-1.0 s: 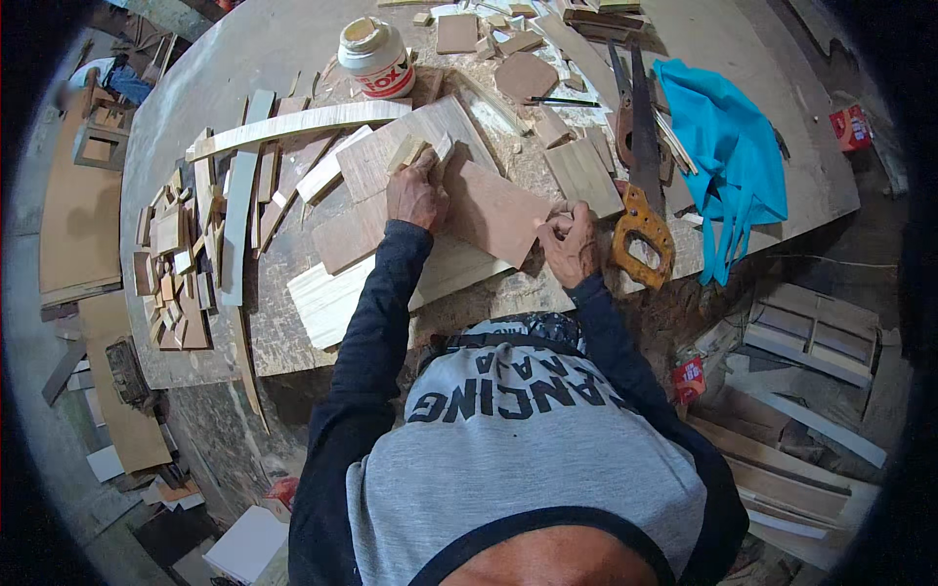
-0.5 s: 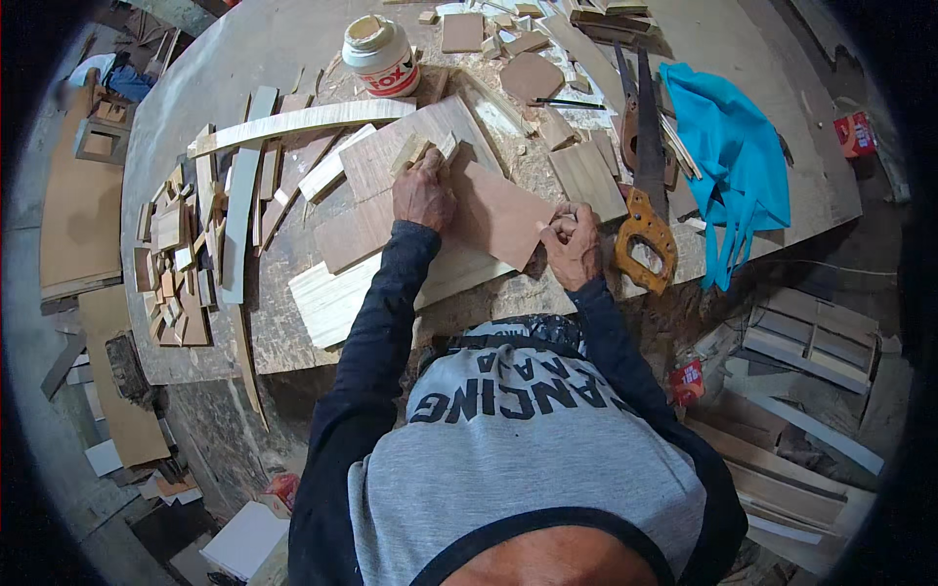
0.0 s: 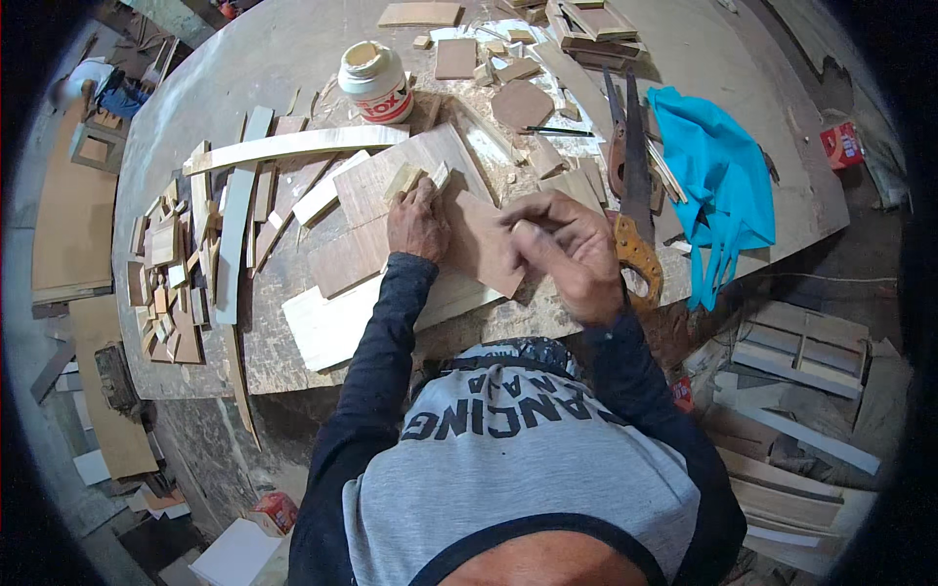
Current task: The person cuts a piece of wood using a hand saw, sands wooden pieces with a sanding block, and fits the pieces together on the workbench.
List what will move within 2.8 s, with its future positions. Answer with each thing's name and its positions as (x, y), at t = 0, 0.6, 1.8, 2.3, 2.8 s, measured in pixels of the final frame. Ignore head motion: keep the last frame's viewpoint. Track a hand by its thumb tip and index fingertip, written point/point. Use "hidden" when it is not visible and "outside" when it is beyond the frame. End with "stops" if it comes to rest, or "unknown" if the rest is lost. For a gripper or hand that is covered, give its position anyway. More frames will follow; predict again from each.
left hand: (440, 198)/(433, 188) (431, 201)/(426, 188) (440, 209)/(434, 187) (439, 217)/(434, 181) (441, 227)/(431, 187)
right hand: (536, 232)/(516, 209) (699, 485)/(220, 538) (467, 279)/(389, 195) (491, 95)/(488, 87) (434, 80)/(460, 53)

